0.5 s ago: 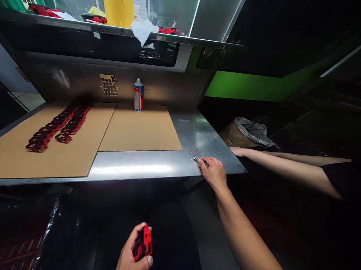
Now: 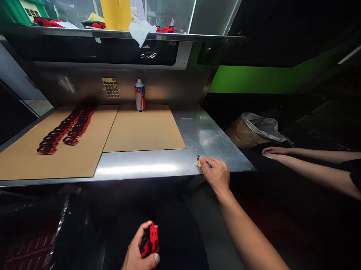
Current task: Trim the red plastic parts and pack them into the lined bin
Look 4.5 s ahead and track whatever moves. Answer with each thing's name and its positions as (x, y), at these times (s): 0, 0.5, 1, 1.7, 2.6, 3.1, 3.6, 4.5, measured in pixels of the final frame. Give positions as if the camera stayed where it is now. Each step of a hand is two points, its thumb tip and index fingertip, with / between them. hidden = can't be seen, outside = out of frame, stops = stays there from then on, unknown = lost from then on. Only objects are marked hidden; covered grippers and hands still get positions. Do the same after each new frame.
red and black plastic part: (151, 240) (150, 243) (151, 242) (144, 248) (156, 259) (156, 259) (155, 256) (152, 257)
metal nail clipper with yellow lever: (200, 161) (196, 160) (183, 158) (184, 168) (173, 264) (171, 263) (172, 261) (167, 258)
left hand: (156, 255)/(151, 223) (156, 255)/(150, 224) (158, 258)/(150, 226) (155, 267)/(145, 223) outside/(154, 227) outside/(155, 228) outside/(153, 226) outside/(150, 227)
right hand: (200, 159)/(200, 159) (201, 159)/(199, 160) (187, 163)/(184, 162) (189, 167)/(186, 163) outside outside outside outside/(163, 269)

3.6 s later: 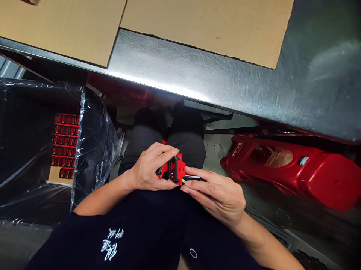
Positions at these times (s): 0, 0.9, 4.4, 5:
red and black plastic part: (174, 170) (170, 169) (97, 142) (160, 172)
metal nail clipper with yellow lever: (191, 179) (186, 176) hidden (168, 180)
left hand: (180, 181)/(183, 149) (177, 182)/(178, 149) (73, 138)/(99, 128) (162, 205)/(162, 163)
right hand: (187, 187)/(184, 187) (185, 182)/(180, 181) unknown

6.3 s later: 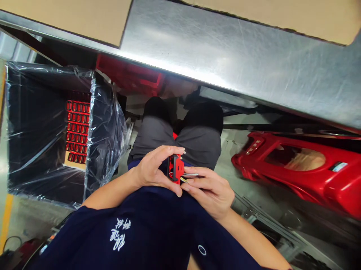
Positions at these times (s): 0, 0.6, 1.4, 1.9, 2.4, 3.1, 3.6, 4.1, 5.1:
red and black plastic part: (175, 169) (173, 169) (171, 165) (161, 164) (171, 175) (171, 173) (170, 174) (168, 173) (162, 164)
metal nail clipper with yellow lever: (188, 177) (186, 176) (185, 176) (182, 175) (185, 182) (186, 183) (185, 183) (185, 184) (183, 176)
left hand: (182, 198)/(180, 148) (180, 198)/(170, 147) (178, 196)/(169, 142) (166, 195)/(156, 142) (177, 208)/(166, 153) (179, 204)/(166, 150) (181, 204)/(164, 150) (178, 208)/(160, 145) (167, 201)/(154, 141)
right hand: (183, 184)/(186, 184) (181, 185)/(182, 183) (181, 182)/(180, 182) (181, 181)/(185, 182) (181, 189)/(182, 188) (182, 188)/(182, 188) (180, 189)/(181, 189) (179, 189)/(180, 190) (182, 181)/(188, 184)

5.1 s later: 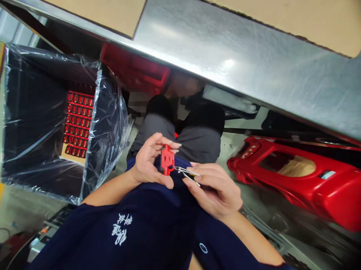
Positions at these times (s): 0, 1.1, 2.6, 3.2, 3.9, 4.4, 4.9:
red and black plastic part: (167, 160) (172, 173) (172, 171) (170, 170) (170, 168) (154, 156) (156, 158)
metal nail clipper with yellow lever: (187, 173) (187, 182) (186, 182) (185, 182) (183, 183) (232, 132) (328, 61)
left hand: (170, 197)/(161, 137) (175, 209)/(167, 147) (175, 212)/(168, 145) (176, 209)/(169, 146) (176, 207)/(174, 148) (162, 187)/(158, 136) (160, 187)/(147, 137)
right hand: (186, 178)/(193, 181) (184, 188)/(186, 188) (183, 189)/(183, 188) (180, 187)/(180, 187) (178, 185)/(186, 186) (229, 141)/(266, 134) unknown

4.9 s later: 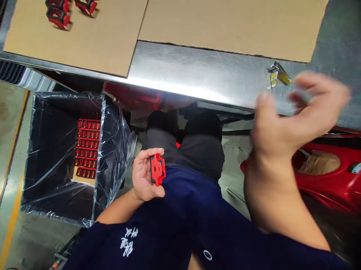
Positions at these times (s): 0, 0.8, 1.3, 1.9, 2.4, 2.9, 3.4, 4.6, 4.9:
red and black plastic part: (157, 170) (177, 177) (180, 180) (182, 184) (181, 186) stops
left hand: (164, 197)/(147, 152) (187, 192)/(177, 164) (186, 189)/(184, 170) (187, 194)/(185, 170) (185, 194)/(184, 172) (186, 195)/(185, 173) (185, 196)/(183, 172) (187, 199)/(187, 176) (187, 199)/(185, 172)

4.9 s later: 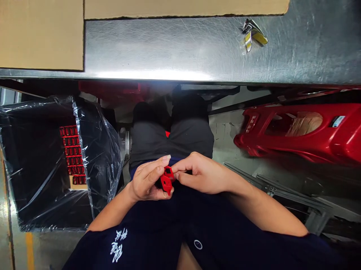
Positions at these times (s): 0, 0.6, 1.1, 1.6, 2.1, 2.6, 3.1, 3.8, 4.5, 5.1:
red and black plastic part: (167, 181) (168, 182) (169, 183) (170, 185) (171, 186) stops
left hand: (175, 189)/(164, 167) (173, 186)/(167, 165) (174, 189)/(167, 166) (176, 194)/(169, 168) (177, 195)/(171, 167) (178, 198)/(171, 168) (177, 202)/(171, 170) (178, 204)/(173, 171) stops
right hand: (175, 176)/(181, 187) (172, 171)/(183, 179) (173, 172)/(187, 180) (176, 175)/(190, 184) (172, 175)/(185, 184) (175, 175)/(188, 183) (176, 178)/(187, 187) (177, 178)/(191, 185) (178, 179)/(188, 188) (177, 179)/(184, 190)

